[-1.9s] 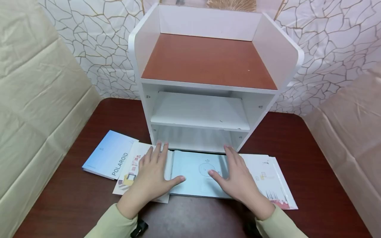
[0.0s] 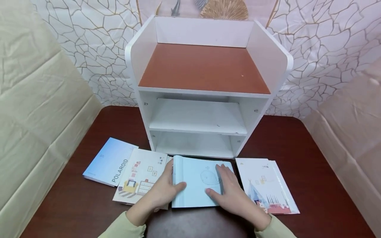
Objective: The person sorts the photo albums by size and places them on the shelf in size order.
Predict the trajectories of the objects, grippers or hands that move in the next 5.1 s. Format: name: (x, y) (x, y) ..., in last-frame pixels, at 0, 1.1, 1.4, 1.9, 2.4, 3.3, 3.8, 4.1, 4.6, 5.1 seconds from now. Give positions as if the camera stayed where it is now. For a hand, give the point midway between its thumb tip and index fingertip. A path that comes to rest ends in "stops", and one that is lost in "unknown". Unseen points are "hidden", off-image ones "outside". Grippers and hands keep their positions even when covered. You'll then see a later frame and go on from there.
light blue whale album stack: (204, 182) (198, 161) (208, 144) (211, 121) (208, 100) (209, 74) (208, 70) stops
left hand: (186, 167) (163, 153) (169, 153) (170, 140) (164, 117) (171, 83) (173, 80) (173, 83) (166, 118) (153, 154)
right hand: (215, 175) (230, 163) (245, 148) (253, 132) (257, 121) (254, 87) (252, 82) (253, 83) (239, 117) (195, 157)

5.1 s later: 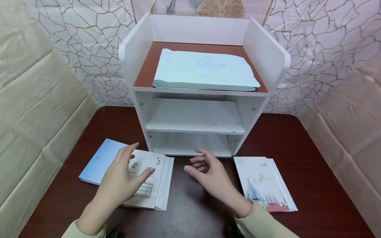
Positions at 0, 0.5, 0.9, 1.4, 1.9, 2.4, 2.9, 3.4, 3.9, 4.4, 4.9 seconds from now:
album stack with yellow armchair cover: (146, 180) (146, 180) (146, 180) (149, 179) (148, 179) (153, 182) (166, 181) (176, 177) (182, 160) (181, 148) (180, 139)
left hand: (151, 155) (139, 164) (140, 168) (141, 169) (141, 170) (144, 172) (154, 174) (162, 169) (175, 171) (169, 157) (167, 148)
right hand: (193, 157) (185, 171) (183, 173) (180, 174) (179, 175) (181, 176) (183, 173) (193, 170) (201, 153) (202, 145) (199, 153)

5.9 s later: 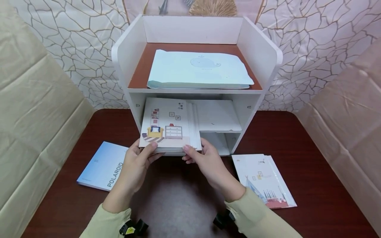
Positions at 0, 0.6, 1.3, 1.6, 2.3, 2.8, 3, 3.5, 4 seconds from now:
album stack with yellow armchair cover: (170, 124) (168, 117) (170, 113) stops
album stack with teepee cover: (264, 180) (264, 180) (264, 180) (264, 180) (264, 180) (264, 180) (260, 180) (260, 180) (256, 182)
left hand: (160, 137) (159, 132) (161, 129) (162, 129) (205, 161) (230, 179) (235, 183) (244, 187) (245, 188)
right hand: (189, 144) (187, 137) (188, 135) (188, 135) (242, 163) (268, 166) (270, 168) (274, 168) (273, 170)

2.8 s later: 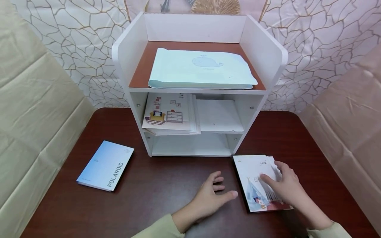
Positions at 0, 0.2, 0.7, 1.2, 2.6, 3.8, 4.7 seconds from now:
album stack with teepee cover: (262, 182) (262, 183) (262, 183) (258, 185) (237, 176) (211, 136) (217, 126)
left hand: (231, 180) (236, 184) (245, 189) (246, 190) (223, 184) (205, 155) (207, 142)
right hand: (270, 168) (272, 169) (276, 169) (275, 171) (254, 160) (233, 155) (237, 144)

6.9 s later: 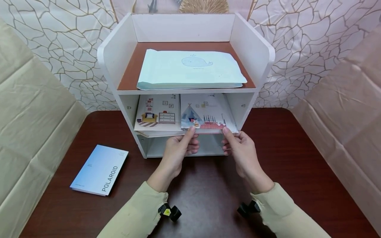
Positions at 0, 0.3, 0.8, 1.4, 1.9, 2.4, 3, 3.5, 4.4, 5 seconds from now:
blue Polaroid album stack: (99, 170) (99, 170) (99, 170) (99, 170) (104, 170) (114, 175) (117, 178) (127, 184) (172, 170) (173, 166)
left hand: (199, 133) (191, 142) (152, 161) (112, 155) (106, 163) (113, 168) (114, 171) (122, 175) (162, 175) (164, 172)
right hand: (229, 132) (219, 140) (186, 155) (145, 167) (135, 169) (133, 171) (134, 177) (145, 181) (189, 169) (190, 166)

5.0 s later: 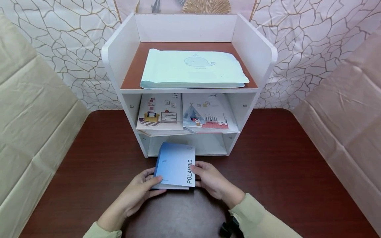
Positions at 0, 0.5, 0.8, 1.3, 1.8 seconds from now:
blue Polaroid album stack: (175, 165) (174, 162) (172, 158) (169, 153) (168, 149)
left hand: (165, 172) (164, 170) (163, 170) (159, 164) (158, 159)
right hand: (192, 165) (187, 175) (186, 173) (184, 169) (182, 163)

